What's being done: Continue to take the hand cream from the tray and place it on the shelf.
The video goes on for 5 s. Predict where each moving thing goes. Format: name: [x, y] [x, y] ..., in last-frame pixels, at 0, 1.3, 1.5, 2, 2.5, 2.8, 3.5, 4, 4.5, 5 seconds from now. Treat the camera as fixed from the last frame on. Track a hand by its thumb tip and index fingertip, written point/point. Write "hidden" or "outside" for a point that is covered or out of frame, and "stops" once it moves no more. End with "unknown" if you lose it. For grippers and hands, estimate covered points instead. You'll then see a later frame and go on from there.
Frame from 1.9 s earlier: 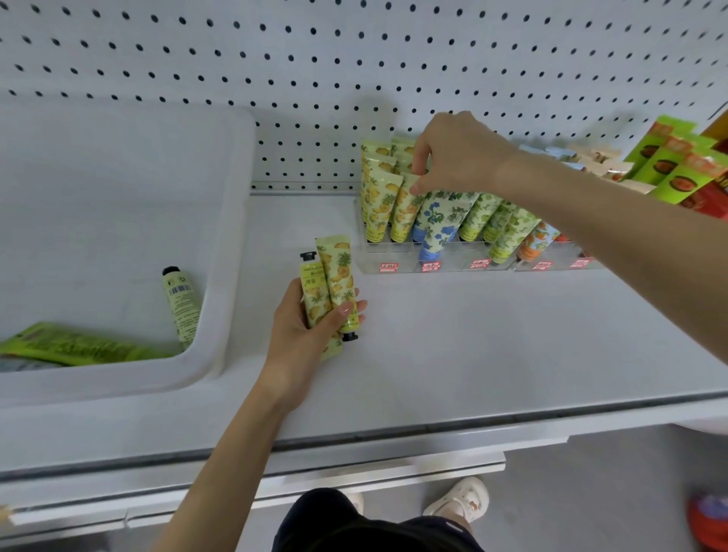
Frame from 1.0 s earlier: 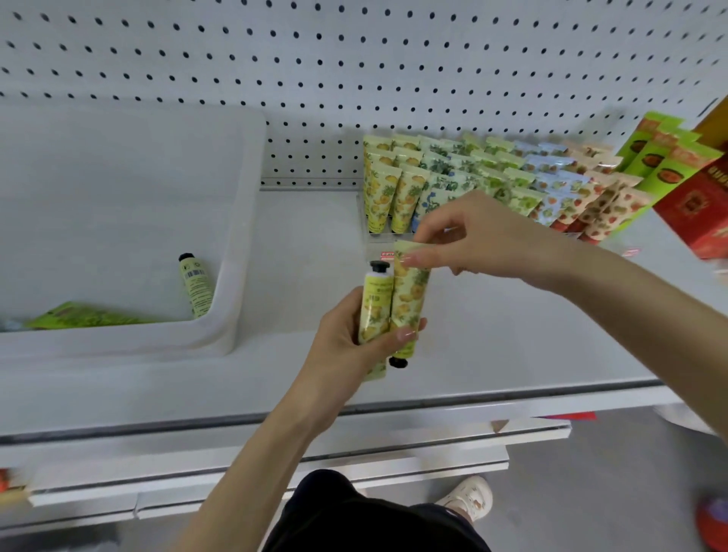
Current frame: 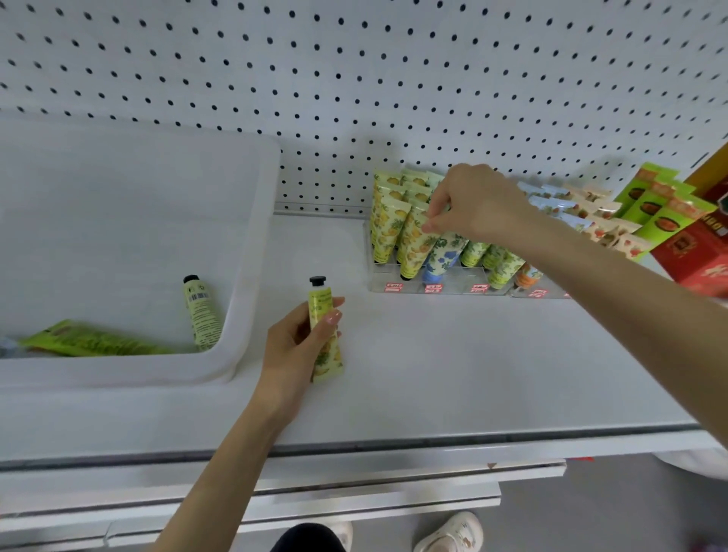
yellow pineapple-print hand cream tube: [324, 328] [326, 329] [345, 320] [386, 300] [395, 237] [390, 245] [389, 253] stops
left hand: [335, 312]/[342, 299] [322, 308]/[328, 299] [340, 308]/[338, 297] [367, 303]/[374, 299] [386, 300]/[362, 261] [395, 301]/[368, 257] [391, 300]/[368, 255] stops
right hand: [419, 224]/[428, 219] [420, 225]/[425, 219] [419, 208]/[428, 207] [421, 304]/[420, 306] [413, 214]/[424, 212] [396, 222]/[414, 217] [400, 227]/[409, 225] [391, 226]/[403, 221] stops

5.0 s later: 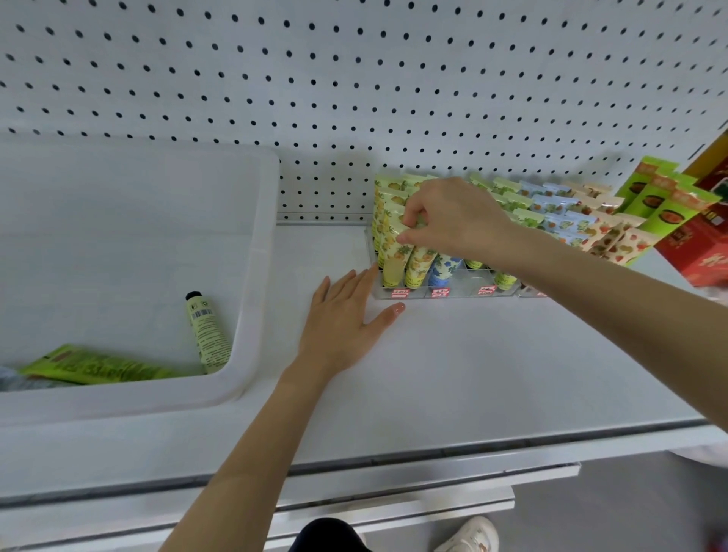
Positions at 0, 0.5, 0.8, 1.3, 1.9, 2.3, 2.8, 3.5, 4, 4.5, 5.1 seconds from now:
cream strawberry-print hand cream tube: outside outside outside outside outside outside outside outside outside outside [20, 234]
pale green leaf-print hand cream tube: [207, 331] [207, 331] [207, 331] [207, 331] [207, 331] [207, 331] [207, 331] [207, 331] [207, 331] [207, 331] [82, 267]
left hand: [397, 305]/[375, 260] [397, 305]/[375, 260] [397, 304]/[374, 259] [405, 321]/[370, 281] outside/[237, 333] outside outside outside outside outside/[14, 232] [6, 231]/[42, 254]
right hand: [395, 229]/[404, 224] [394, 231]/[401, 231] [394, 229]/[399, 220] [491, 268]/[489, 224] [519, 445]/[523, 306] [57, 285]/[128, 221] outside outside outside [180, 300]/[220, 284] [104, 236]/[116, 234]

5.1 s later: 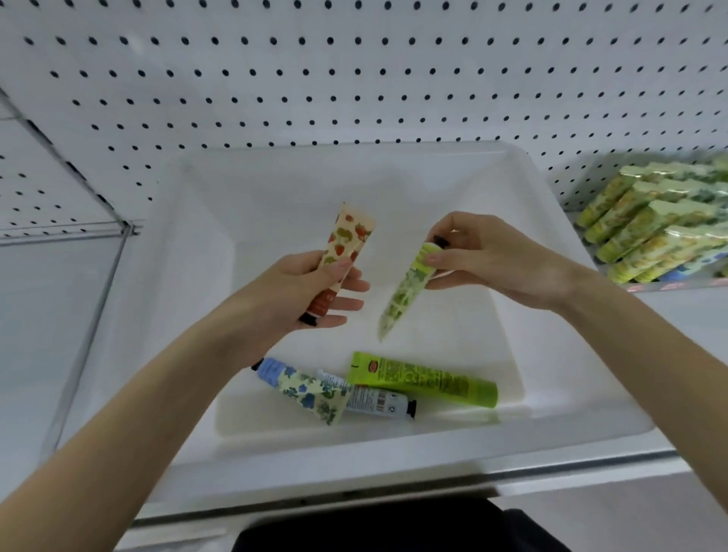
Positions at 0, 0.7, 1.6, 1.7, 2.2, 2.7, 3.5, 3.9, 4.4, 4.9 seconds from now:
cream strawberry-print hand cream tube: [338, 258] [344, 264] [310, 247] [307, 245] [331, 249] [324, 248] [292, 239] [291, 235] [289, 212] [259, 214]
pale green leaf-print hand cream tube: [407, 289] [368, 290] [335, 261] [333, 258] [363, 242] [351, 242] hidden hidden hidden hidden
large bright green hand cream tube: [423, 380] [423, 380] [420, 328] [412, 291] [384, 251] [366, 248] [328, 228] [328, 222] [326, 200] [300, 203]
light blue orange-print hand cream tube: [372, 401] [372, 401] [372, 401] [372, 401] [372, 401] [372, 401] [368, 401] [388, 371] [404, 265] [426, 241]
left hand: [348, 260]/[362, 278] [374, 302]/[377, 288] [341, 248]/[352, 249] [335, 239]/[347, 245] [390, 274]/[375, 262] [372, 289]/[371, 264] [340, 255]/[338, 246] [334, 246]/[337, 239] [329, 224]/[338, 222] [315, 223]/[319, 220]
right hand: [425, 259]/[426, 254] [415, 288]/[410, 258] [408, 321]/[401, 322] [412, 287]/[392, 287] [396, 238]/[377, 243] [374, 233]/[363, 238] [370, 404]/[372, 394] [391, 373]/[397, 368] [409, 290]/[396, 275] [396, 235]/[413, 258]

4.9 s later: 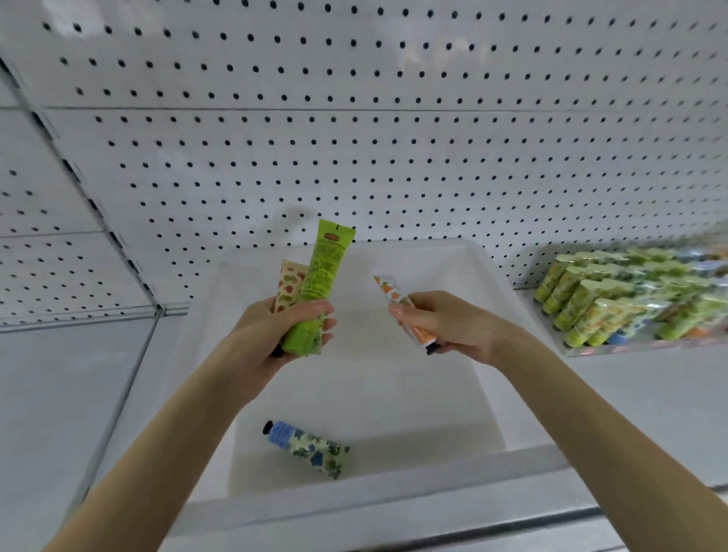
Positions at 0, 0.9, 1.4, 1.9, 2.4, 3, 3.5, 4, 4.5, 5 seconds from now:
cream strawberry-print hand cream tube: [287, 296] [702, 364] [702, 372] [701, 381] [702, 381] outside outside outside outside outside
large bright green hand cream tube: [317, 288] outside outside outside outside outside outside outside outside outside
light blue orange-print hand cream tube: [407, 313] outside outside outside outside stops
left hand: [327, 301]/[328, 299] outside outside/[720, 380] outside/[716, 386] outside/[717, 382] outside outside outside outside outside
right hand: [385, 309]/[399, 326] outside outside outside outside outside outside outside outside outside

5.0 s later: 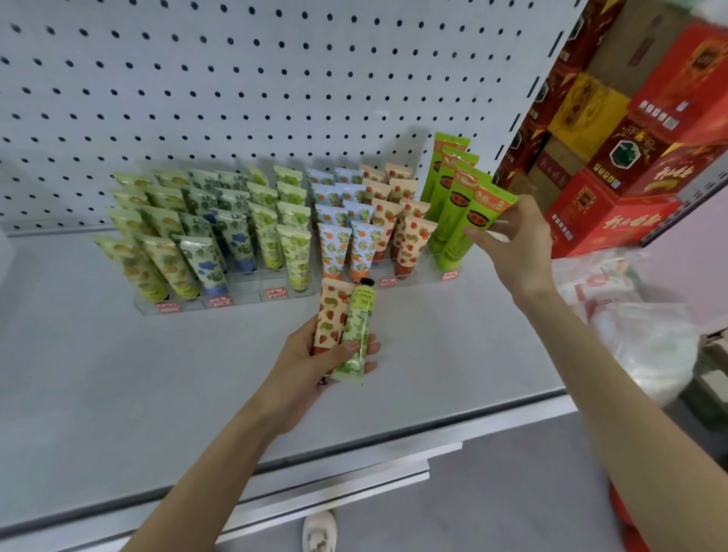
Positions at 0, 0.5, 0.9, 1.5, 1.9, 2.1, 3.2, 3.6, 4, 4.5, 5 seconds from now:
cream strawberry-print hand cream tube: [331, 318] [332, 318] [317, 322] [208, 347] [202, 332] [201, 325] [204, 325] [204, 325] [242, 338] [363, 321] [400, 241]
pale green leaf-print hand cream tube: [356, 331] [359, 334] [350, 331] [322, 316] [317, 294] [294, 271] [268, 256] stops
large bright green hand cream tube: [472, 228] [465, 227] [453, 224] stops
left hand: [356, 345]/[360, 316] [361, 348]/[363, 324] [355, 350]/[354, 324] [204, 339]/[240, 340] [196, 333]/[212, 344] [194, 333]/[210, 343] [201, 333]/[213, 345] [201, 331]/[214, 344] [235, 339]/[250, 353] [319, 338]/[327, 328] [290, 326]/[249, 291]
right hand: [466, 224]/[489, 206] [459, 225]/[480, 213] [423, 294]/[416, 295] [308, 287]/[303, 303] [308, 308]/[303, 287] [273, 261]/[311, 255] [259, 231]/[271, 224] [258, 232]/[265, 217] [265, 308]/[261, 302] [381, 291]/[387, 296] [412, 207]/[419, 212]

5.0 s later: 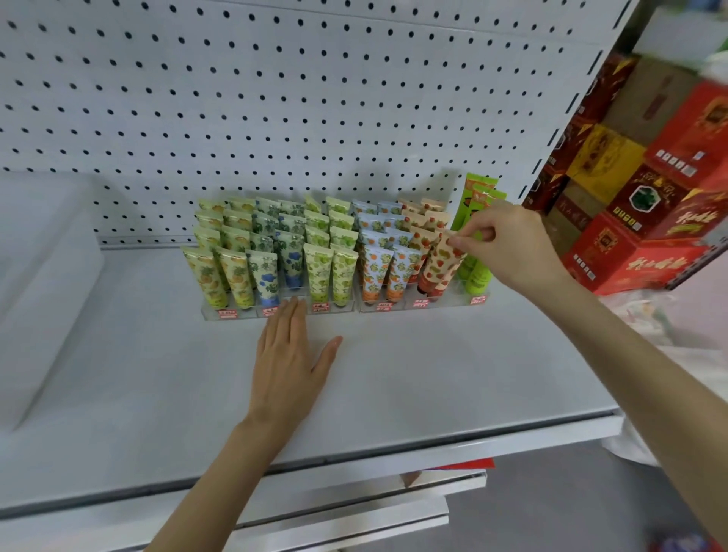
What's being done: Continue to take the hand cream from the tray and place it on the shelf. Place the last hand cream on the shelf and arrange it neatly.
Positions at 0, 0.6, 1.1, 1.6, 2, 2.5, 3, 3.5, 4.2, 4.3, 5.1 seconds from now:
cream strawberry-print hand cream tube: [437, 263] [424, 269] [422, 271] [422, 272] [417, 273] hidden hidden hidden hidden hidden hidden
blue floral hand cream tube: hidden hidden hidden hidden hidden outside outside outside outside outside [141, 258]
left hand: [335, 336]/[297, 304] [338, 334]/[302, 306] [337, 334]/[302, 306] [337, 333]/[302, 306] [326, 338]/[301, 311] [0, 261]/[8, 201] outside outside outside outside [81, 300]/[103, 296]
right hand: [449, 234]/[454, 238] [430, 239]/[435, 242] [430, 249]/[432, 244] [431, 249]/[434, 243] [423, 275]/[425, 238] [160, 266]/[168, 189] outside outside outside outside [166, 240]/[180, 246]

